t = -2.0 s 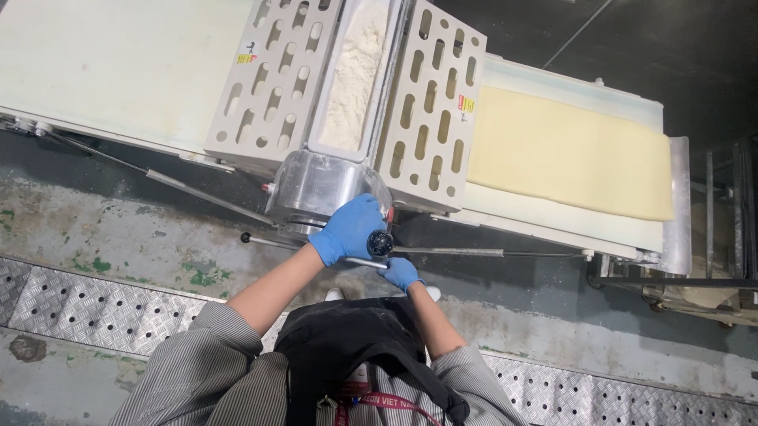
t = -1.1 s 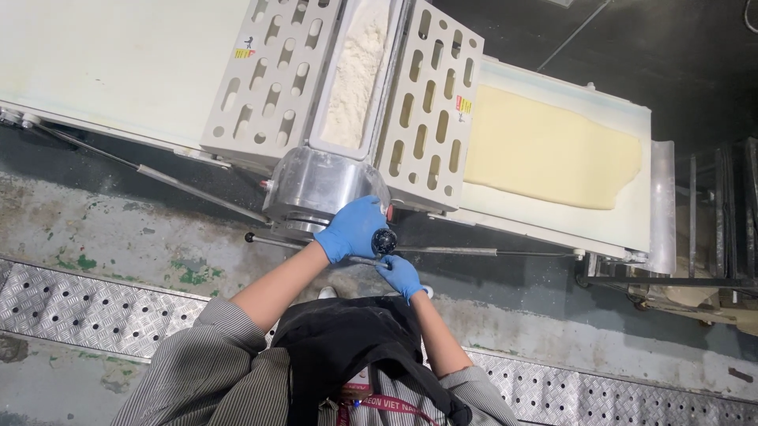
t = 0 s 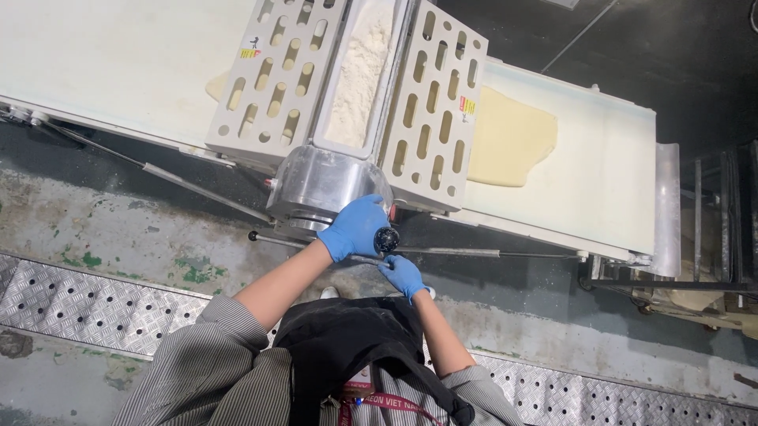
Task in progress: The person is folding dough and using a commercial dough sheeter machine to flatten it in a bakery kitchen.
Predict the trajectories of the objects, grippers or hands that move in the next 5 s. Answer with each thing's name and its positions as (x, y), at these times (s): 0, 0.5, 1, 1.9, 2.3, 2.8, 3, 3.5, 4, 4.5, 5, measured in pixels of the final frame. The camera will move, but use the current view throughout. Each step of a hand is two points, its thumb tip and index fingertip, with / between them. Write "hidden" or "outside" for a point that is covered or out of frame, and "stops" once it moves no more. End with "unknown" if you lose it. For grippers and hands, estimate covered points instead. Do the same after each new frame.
thickness lever with large black knob: (386, 240) (386, 240) (386, 240) (385, 240) (385, 242) (389, 255) (413, 252) (400, 240) stops
left hand: (384, 247)/(375, 239) (384, 245)/(374, 239) (385, 244)/(375, 237) (384, 243)/(375, 235) (385, 241)/(374, 235) (393, 268)/(398, 243) (452, 268)/(455, 250) (516, 222)/(512, 218) (525, 227)/(524, 201) (536, 201)/(524, 181) (593, 228)/(583, 202)
right hand: (378, 266)/(386, 264) (378, 266)/(385, 262) (378, 266)/(386, 262) (378, 266)/(386, 266) (373, 270)/(382, 266) (442, 281)/(441, 276) (496, 336)/(493, 339) (598, 298)/(583, 307) (556, 207)/(581, 190) (570, 175)/(581, 151) (587, 161)/(593, 138)

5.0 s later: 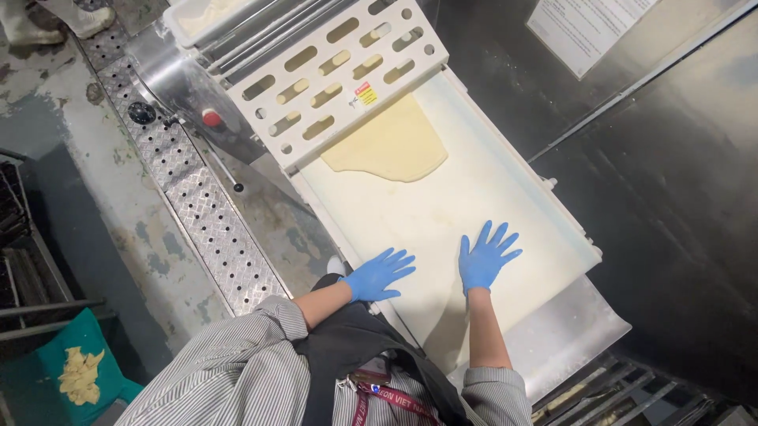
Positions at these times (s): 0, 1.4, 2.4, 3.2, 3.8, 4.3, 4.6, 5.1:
pale yellow dough sheet: (388, 144) (381, 140) (437, 217) (431, 215) (495, 260) (484, 278) (491, 289) (479, 272)
metal direction control bar with black ball ends: (192, 133) (192, 133) (186, 132) (178, 122) (178, 122) (174, 130) (181, 140) (187, 141)
left hand: (398, 293)/(412, 264) (301, 132)/(293, 117) (239, 169)/(241, 179) (331, 142)/(334, 150) (467, 305)/(487, 288) (201, 147)/(212, 151) (223, 165)/(219, 177) (225, 171)/(235, 170)
right hand: (463, 238)/(490, 222) (392, 81)/(427, 59) (416, 250)/(444, 236) (443, 283)/(470, 270) (514, 326)/(512, 296) (509, 357)/(502, 320) (503, 355)/(505, 328) (460, 296)/(473, 283)

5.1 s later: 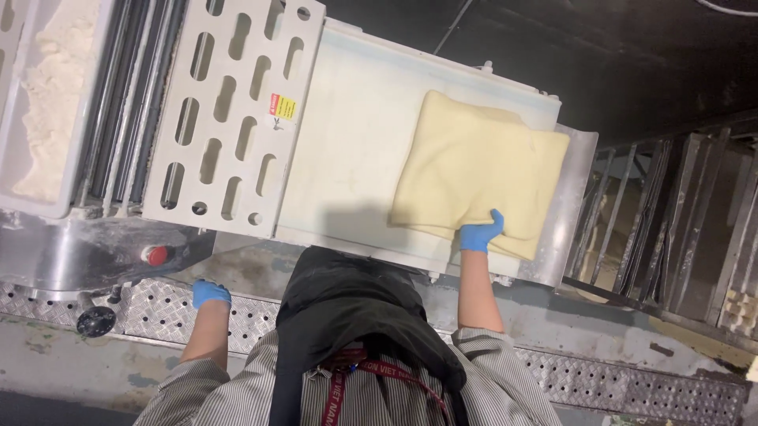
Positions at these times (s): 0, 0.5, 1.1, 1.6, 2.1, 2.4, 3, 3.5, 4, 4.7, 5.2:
pale yellow dough sheet: (480, 174) (442, 158) (444, 155) (462, 160) (458, 160) (457, 158) (455, 166) (454, 167) (473, 39) (398, 116) (392, 143)
metal direction control bar with black ball ends: (136, 280) (154, 277) hidden hidden hidden hidden hidden hidden hidden hidden hidden
left hand: (200, 272)/(208, 263) (246, 281)/(239, 291) (463, 96)/(453, 85) (490, 131)/(494, 118) (489, 144)/(498, 133) (498, 146)/(495, 138) (500, 155)/(546, 133) (480, 146)/(490, 146) outside (365, 96)/(341, 94) (345, 113)/(331, 123)
right hand: (495, 208)/(493, 189) (455, 200)/(452, 191) (446, 199)/(446, 192) (467, 215)/(466, 207) (462, 232)/(467, 221) (476, 220)/(479, 215) (481, 204)/(484, 207) (473, 204)/(473, 201) (493, 103)/(500, 80) (451, 131)/(455, 134) (442, 170)/(437, 169)

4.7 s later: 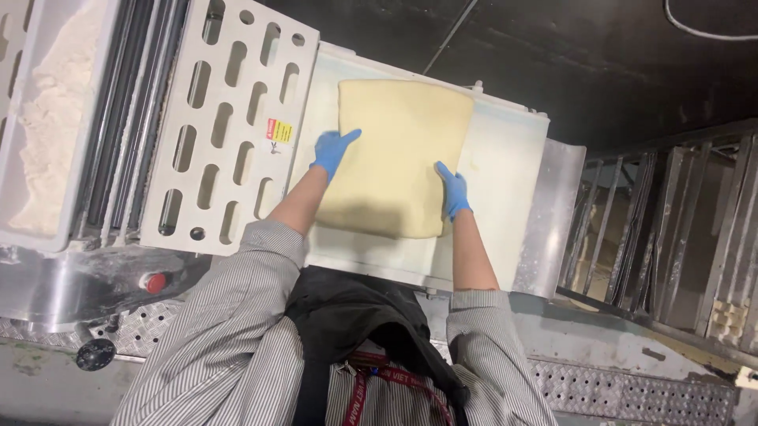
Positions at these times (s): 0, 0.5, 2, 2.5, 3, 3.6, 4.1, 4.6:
pale yellow dough sheet: (393, 157) (383, 185) stops
left hand: (361, 137)/(337, 133) (342, 153)/(328, 161) outside outside outside outside unknown
right hand: (444, 167)/(448, 169) (437, 203)/(432, 201) (89, 49)/(76, 40) (382, 130)/(381, 126) (364, 222)/(391, 201) (353, 220)/(382, 192) (339, 169)/(364, 142) (311, 238)/(332, 227)

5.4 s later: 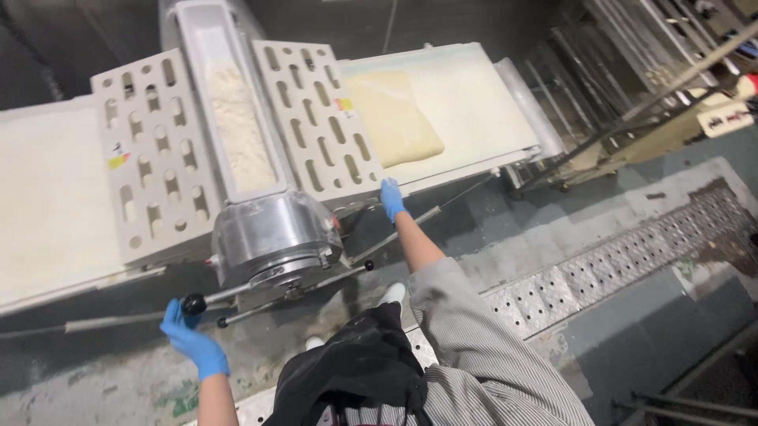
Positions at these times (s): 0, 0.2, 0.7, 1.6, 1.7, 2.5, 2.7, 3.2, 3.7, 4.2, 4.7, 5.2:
thickness lever with large black knob: (193, 305) (196, 305) (190, 297) (191, 299) (185, 297) (271, 259) (271, 259) (271, 258) (303, 245) (307, 243) stops
left hand: (167, 320)/(175, 301) (179, 280)/(194, 278) (191, 271)/(192, 277) (186, 274)/(195, 279) (174, 276)/(187, 283) (303, 242)/(313, 219) (303, 245)/(312, 221) (307, 244)/(314, 221) (327, 242)/(325, 234) (317, 239)/(325, 231) (309, 243)/(322, 233) (312, 243)/(321, 232)
right hand: (382, 181)/(381, 179) (380, 183)/(381, 178) (383, 173)/(387, 167) (345, 265)/(345, 267) (348, 276)/(345, 262) (346, 289)/(342, 254) (347, 290)/(342, 253) (346, 290)/(342, 253) (352, 275)/(357, 270) (349, 268)/(355, 265) stops

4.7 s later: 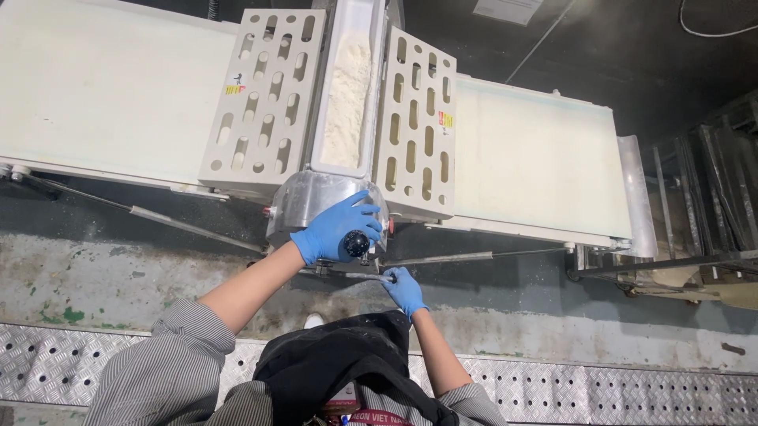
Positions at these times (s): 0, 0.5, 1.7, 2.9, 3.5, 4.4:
thickness lever with large black knob: (355, 244) (355, 244) (375, 248) (374, 246) (374, 248) (385, 249)
metal direction control bar with black ball ends: (332, 273) (331, 273) (314, 268) (314, 270) (312, 271) (320, 274)
left hand: (357, 247)/(372, 244) (359, 248)/(371, 243) (378, 258)/(379, 244) (386, 254)/(388, 225) (377, 256)/(375, 243) (385, 251)/(374, 243)
right hand: (381, 280)/(386, 277) (381, 281)/(387, 276) (364, 294)/(375, 263) (365, 294)/(374, 263) (366, 293)/(378, 262) (378, 281)/(387, 279)

